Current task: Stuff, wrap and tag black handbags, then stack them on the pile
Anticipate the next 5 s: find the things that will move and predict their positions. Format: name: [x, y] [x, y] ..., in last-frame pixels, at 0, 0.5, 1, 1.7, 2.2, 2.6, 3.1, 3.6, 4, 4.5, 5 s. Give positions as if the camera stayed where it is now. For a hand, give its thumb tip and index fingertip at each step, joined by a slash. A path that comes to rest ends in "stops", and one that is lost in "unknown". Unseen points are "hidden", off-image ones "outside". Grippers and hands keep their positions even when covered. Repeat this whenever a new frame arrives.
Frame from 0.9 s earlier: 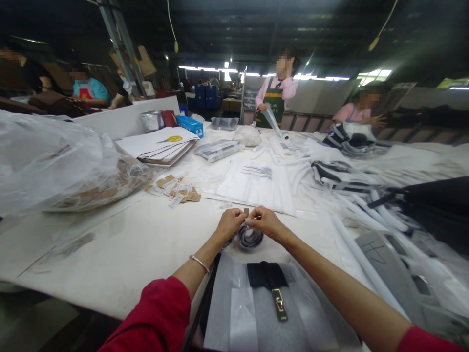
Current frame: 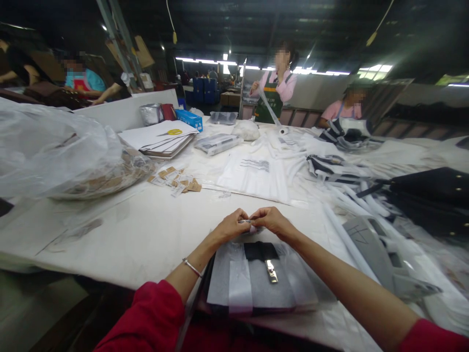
black handbag with gold clasp and coiled strap: [262, 274] [259, 271] [259, 272] [252, 263] [250, 260] [250, 262] [257, 270] [261, 271] [262, 271] [262, 271] [243, 207]
left hand: [252, 228]/[248, 221] [250, 226]/[250, 224] [248, 223]/[249, 217] [251, 220]/[249, 217] [251, 220]/[250, 217] [251, 220]/[249, 217] [250, 225]/[247, 217] [250, 225]/[247, 218] [247, 223]/[245, 217] [243, 214]/[241, 212] [205, 238]/[201, 233]
right hand: [252, 223]/[250, 221] [255, 220]/[247, 223] [248, 238]/[244, 218] [373, 233]/[364, 231] [429, 270]/[429, 276] [440, 308]/[458, 331] [262, 231]/[262, 208] [254, 224]/[259, 217] [253, 222]/[258, 205] [245, 213]/[244, 211] [282, 214]/[282, 206]

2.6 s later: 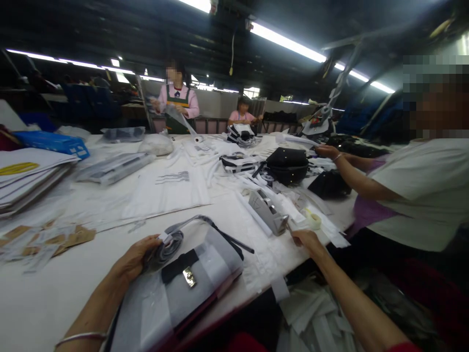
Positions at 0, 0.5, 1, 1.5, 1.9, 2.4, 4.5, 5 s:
black handbag with gold clasp and coiled strap: [182, 284] [192, 285] [196, 284] [197, 283] [199, 282] [169, 230] stops
left hand: [166, 241]/[167, 237] [167, 246]/[166, 239] [168, 246]/[166, 239] [163, 246]/[163, 240] [159, 238]/[159, 237] [98, 301]/[99, 297] [121, 188]/[121, 186] [120, 177]/[122, 178]
right hand: [291, 228]/[298, 235] [164, 247]/[171, 223] [168, 243]/[176, 232] [172, 241]/[175, 220] [165, 235]/[164, 234] [200, 218]/[202, 210] unknown

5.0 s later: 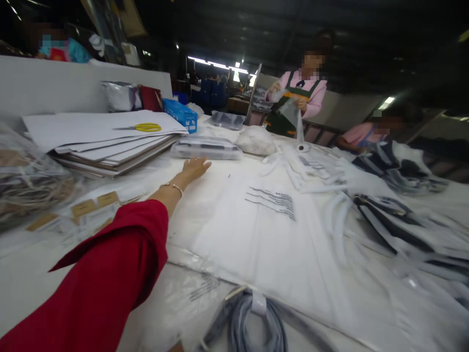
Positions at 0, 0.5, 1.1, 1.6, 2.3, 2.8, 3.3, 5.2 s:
white printed wrapping sheets: [264, 227] [265, 230] [303, 246] [302, 243] [285, 239] [277, 236] [267, 230] [304, 178]
left hand: [211, 166]/[211, 167] [229, 197]/[215, 195] [295, 219]/[283, 221] [274, 236]/[263, 228] unknown

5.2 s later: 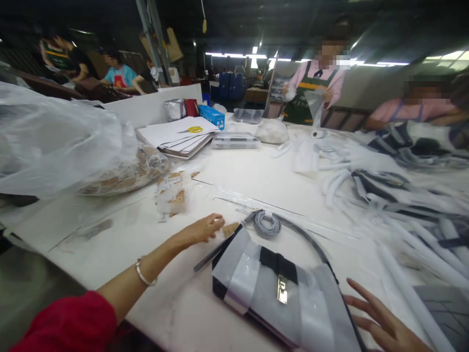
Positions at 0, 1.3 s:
black handbag with gold clasp and coiled strap: [277, 289] [250, 175]
left hand: [224, 219]/[224, 219] [236, 172]/[238, 161]
right hand: [363, 314]/[351, 284] [263, 178]/[270, 168]

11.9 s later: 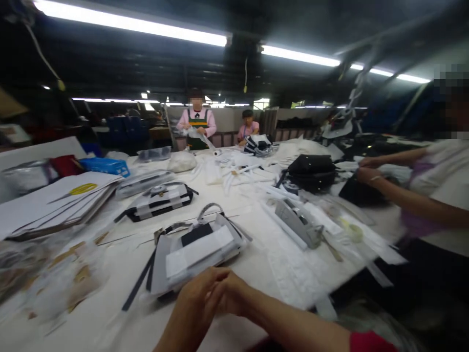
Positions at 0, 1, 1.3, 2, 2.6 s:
white foam strip: hidden hidden [339, 322] [317, 297] [284, 258]
left hand: [227, 286]/[232, 277] [300, 306]/[308, 286] [300, 308]/[306, 287] [313, 318]/[305, 285] [280, 273]/[282, 281]

